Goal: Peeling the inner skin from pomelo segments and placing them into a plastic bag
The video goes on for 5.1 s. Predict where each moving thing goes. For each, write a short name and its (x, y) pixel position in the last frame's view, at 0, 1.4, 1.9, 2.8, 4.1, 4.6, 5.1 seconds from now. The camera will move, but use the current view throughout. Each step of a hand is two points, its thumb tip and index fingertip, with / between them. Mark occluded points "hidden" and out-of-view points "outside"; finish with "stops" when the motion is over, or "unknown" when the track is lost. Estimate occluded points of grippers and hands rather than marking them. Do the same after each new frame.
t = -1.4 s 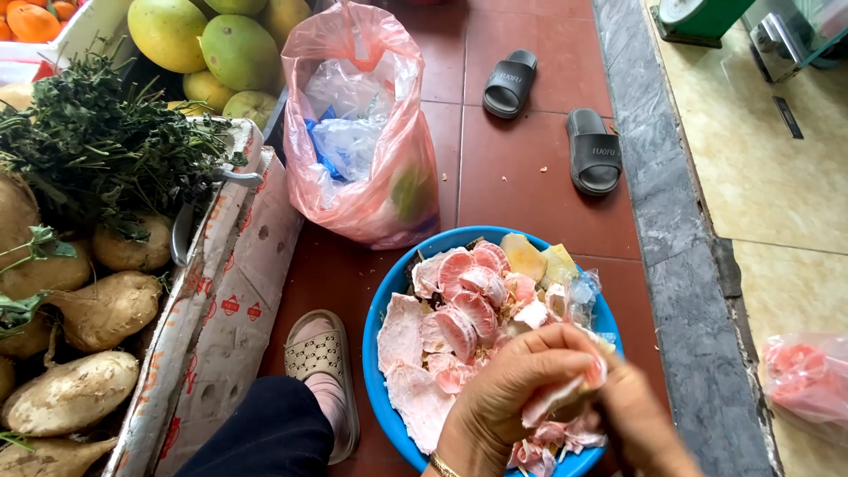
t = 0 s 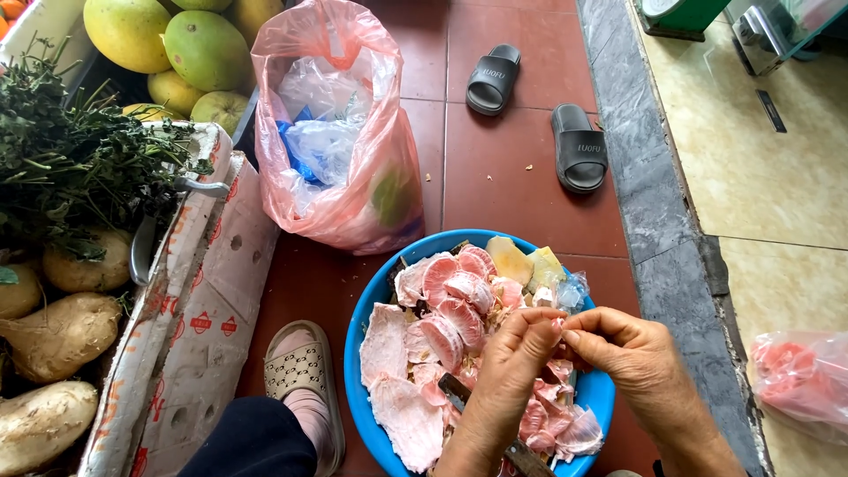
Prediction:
pink pomelo segment: (558, 331) (514, 329) (527, 344) (523, 338) (536, 318) (538, 308) (546, 312)
left hand: (544, 319)/(566, 321) (486, 305)/(513, 293) (508, 300)/(520, 293) (526, 310)/(521, 327) (518, 312)/(492, 277) (520, 313)/(513, 287) (530, 322)/(520, 298)
right hand: (567, 336)/(561, 334) (523, 359)/(533, 359) (573, 324)/(578, 331) (538, 326)/(523, 307) (562, 326)/(570, 292) (573, 308)/(566, 300) (582, 309)/(576, 305)

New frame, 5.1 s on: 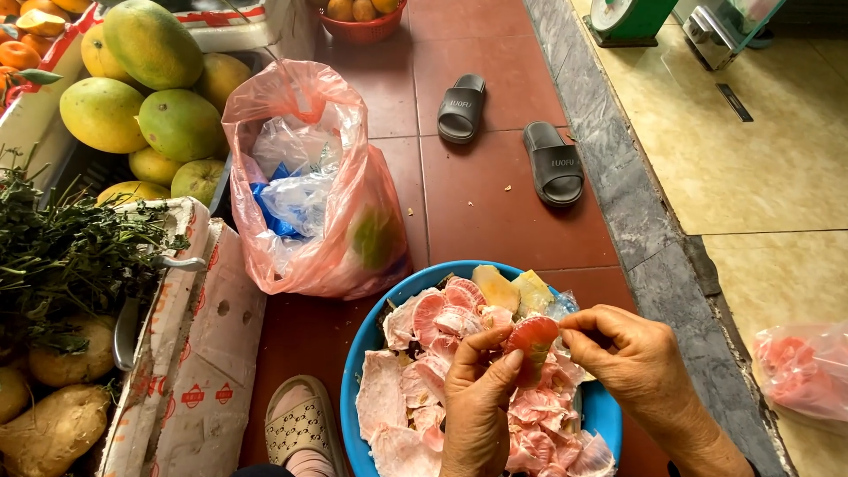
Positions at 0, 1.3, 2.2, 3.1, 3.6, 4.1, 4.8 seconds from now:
pink pomelo segment: (533, 343) (534, 357) (499, 359) (485, 355) (491, 341) (500, 346) (509, 362)
left hand: (518, 356)/(506, 331) (545, 374)/(535, 345) (475, 333)/(491, 322) (464, 324)/(475, 316) (447, 335)/(481, 307) (487, 332)/(496, 331) (498, 330)/(510, 334)
right hand: (567, 336)/(561, 332) (556, 350)/(557, 355) (548, 366)/(546, 330) (526, 392)/(523, 348) (498, 357)/(506, 347) (509, 352)/(507, 348) (522, 357)/(517, 357)

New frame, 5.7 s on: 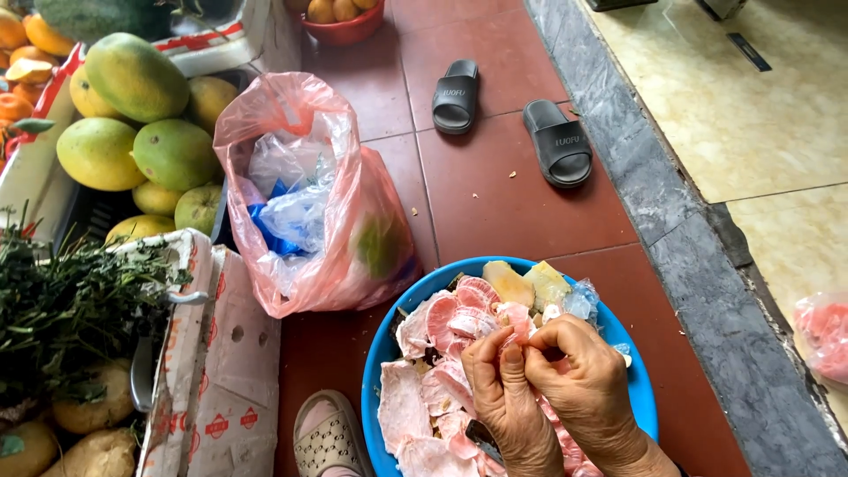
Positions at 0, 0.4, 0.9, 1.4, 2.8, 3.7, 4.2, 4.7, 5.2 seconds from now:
pink pomelo segment: (518, 338) (515, 342) (508, 346) (500, 346) (491, 349) (481, 347) (480, 362) (473, 368) (490, 364)
left hand: (508, 347)/(513, 333) (493, 338)/(496, 328) (484, 341)/(488, 332) (479, 338)/(490, 329) (470, 339)/(485, 333) (458, 343)/(476, 329) (452, 340)/(472, 334) (442, 342)/(461, 333) (441, 341)/(477, 300)
right hand: (526, 343)/(535, 359) (518, 354)/(518, 344) (519, 362)/(521, 362) (534, 365)/(536, 366) (513, 372)/(515, 377) (514, 396)/(516, 402) (521, 388)/(523, 389) (544, 365)/(535, 352) (498, 372)/(503, 364)

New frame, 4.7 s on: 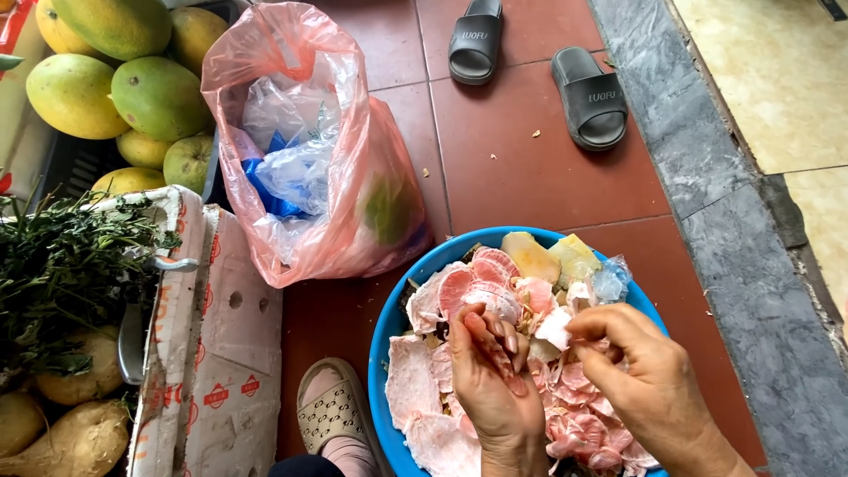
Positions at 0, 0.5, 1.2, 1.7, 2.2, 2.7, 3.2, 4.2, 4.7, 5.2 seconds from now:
pink pomelo segment: (493, 351) (512, 348) (514, 346) (474, 338) (493, 341) (500, 342) (500, 336) (540, 341) (545, 350) (539, 340)
dark-bladed knife: hidden hidden hidden (594, 405) (575, 401) (619, 374) (575, 405) (562, 374) (684, 289) (595, 408)
left hand: (459, 321)/(481, 313) (458, 322)/(499, 276) (480, 311)/(503, 303) (437, 306)/(464, 298) (453, 311)/(467, 300) (461, 310)/(481, 311) (463, 315)/(484, 307) (512, 309)/(529, 310) (519, 305)/(532, 306) (504, 315)/(527, 311)
right hand: (575, 353)/(565, 338) (521, 358)/(527, 348) (583, 467)/(561, 393) (632, 450)/(606, 383) (617, 471)/(592, 398) (639, 458)/(629, 378) (596, 460)/(590, 383) (600, 431)/(582, 363) (720, 371)/(684, 315) (616, 462)/(621, 356)

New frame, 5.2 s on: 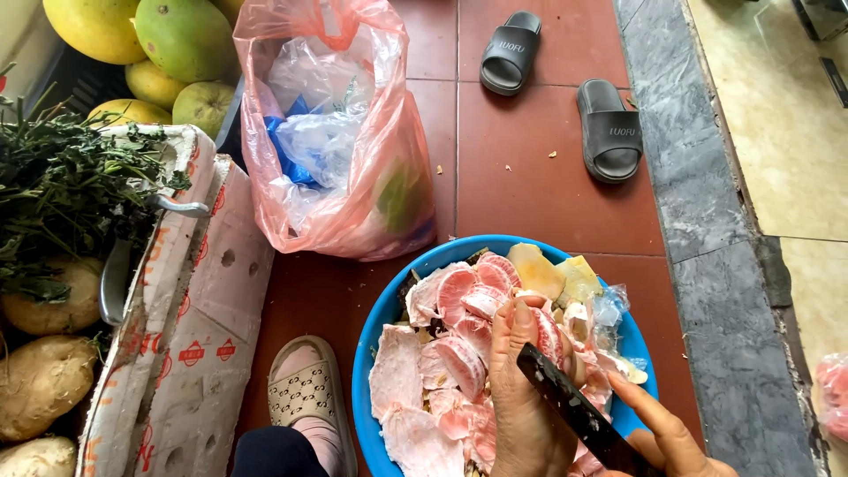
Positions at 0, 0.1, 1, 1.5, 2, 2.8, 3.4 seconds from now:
pink pomelo segment: (549, 339) (560, 345) (550, 339) (556, 340) (554, 341) (565, 367) (587, 361)
dark-bladed knife: (583, 415) (571, 403) (580, 399) (585, 396) (581, 409) (582, 398) (583, 391)
left hand: (519, 309)/(540, 310) (529, 317)/(545, 315) (511, 308)/(550, 318) (526, 316)/(553, 323) (518, 313)/(547, 317) (538, 319)/(567, 329) (564, 338)/(586, 348)

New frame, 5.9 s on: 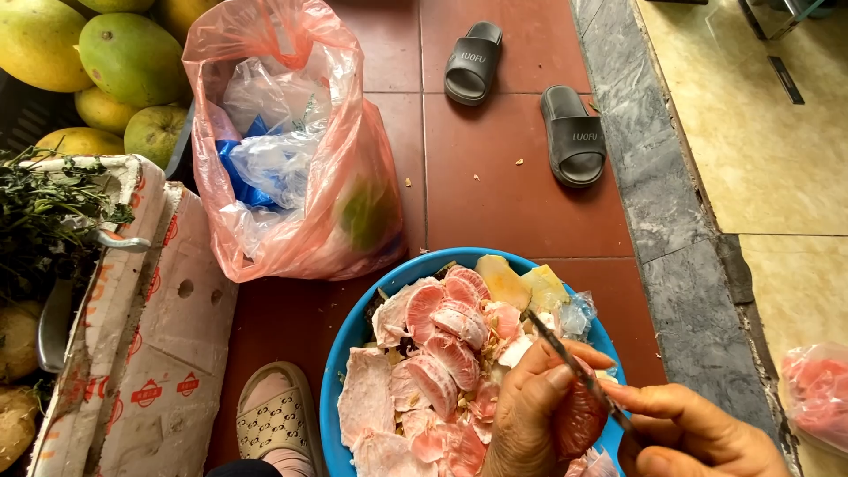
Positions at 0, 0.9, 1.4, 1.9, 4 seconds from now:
pink pomelo segment: (579, 409) (545, 387) (485, 360) (466, 356) outside
dark-bladed knife: hidden (609, 412) (567, 430) (517, 451) hidden
left hand: (567, 369)/(600, 364) (532, 353)/(551, 360) (444, 326)/(479, 342) (424, 329)/(468, 378) unknown

